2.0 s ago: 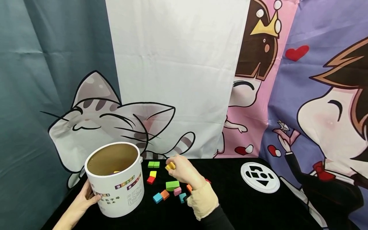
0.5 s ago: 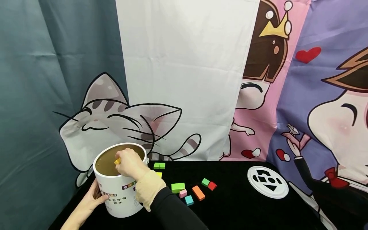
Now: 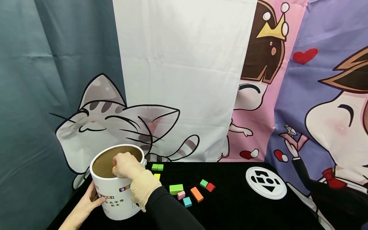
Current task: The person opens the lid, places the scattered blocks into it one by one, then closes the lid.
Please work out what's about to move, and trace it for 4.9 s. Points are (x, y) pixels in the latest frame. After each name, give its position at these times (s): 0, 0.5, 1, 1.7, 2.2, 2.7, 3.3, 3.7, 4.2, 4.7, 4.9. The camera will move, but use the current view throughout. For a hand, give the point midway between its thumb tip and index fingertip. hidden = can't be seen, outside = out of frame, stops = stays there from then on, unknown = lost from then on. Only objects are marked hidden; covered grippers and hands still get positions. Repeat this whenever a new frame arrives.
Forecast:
right hand: (112, 170) (112, 172) (110, 167) (146, 151) (191, 160) (210, 179) (209, 188) (210, 189) stops

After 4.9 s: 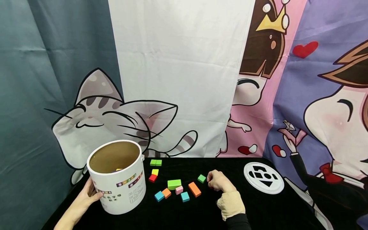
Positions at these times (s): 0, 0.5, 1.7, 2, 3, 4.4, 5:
right hand: (210, 186) (206, 184) (150, 152) (129, 152) (115, 164) (149, 151) (197, 171)

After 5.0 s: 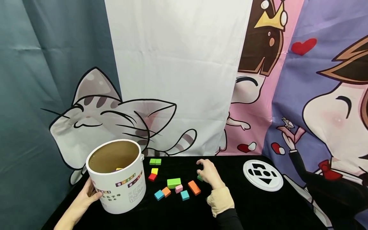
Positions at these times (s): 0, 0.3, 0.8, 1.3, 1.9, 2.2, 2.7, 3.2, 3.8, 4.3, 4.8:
small green block: (200, 178) (200, 178) (200, 176) (200, 175) (178, 163) (162, 153) (128, 148) (113, 153) (107, 164) hidden hidden
right hand: (197, 170) (197, 176) (199, 179) (199, 177) (176, 166) (160, 156) (128, 150) (110, 157) (104, 168) (105, 170) (100, 164)

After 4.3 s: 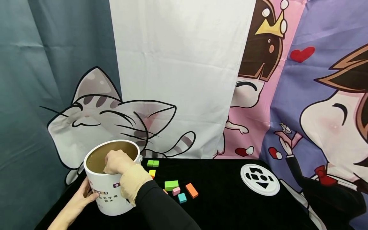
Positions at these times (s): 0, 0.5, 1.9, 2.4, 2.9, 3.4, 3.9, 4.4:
long orange block: (192, 190) (192, 190) (192, 190) (189, 186) (190, 186) (191, 185) (192, 182) (182, 175)
right hand: (103, 170) (98, 164) (186, 181) (188, 189) (190, 191) (189, 189) (190, 186) (179, 177)

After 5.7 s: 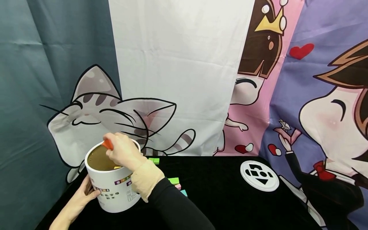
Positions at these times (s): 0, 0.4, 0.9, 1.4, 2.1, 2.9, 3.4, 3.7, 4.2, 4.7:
long orange block: (108, 144) (107, 156) (108, 160) hidden hidden hidden hidden hidden hidden hidden
right hand: (103, 146) (103, 160) (105, 164) (100, 159) (120, 147) (181, 181) (180, 195) (183, 195) (186, 192) (185, 189)

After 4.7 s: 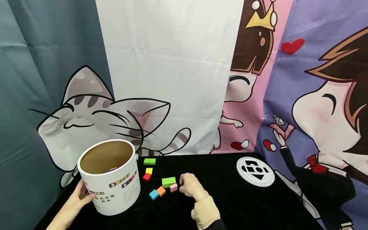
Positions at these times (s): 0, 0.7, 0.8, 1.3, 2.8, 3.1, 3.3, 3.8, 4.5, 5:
small teal block: hidden (176, 171) (175, 168) (153, 153) hidden hidden hidden hidden hidden hidden
right hand: (182, 189) (174, 176) (171, 173) (149, 158) (102, 165) (101, 166) (98, 160) (107, 149) (162, 160) (170, 184)

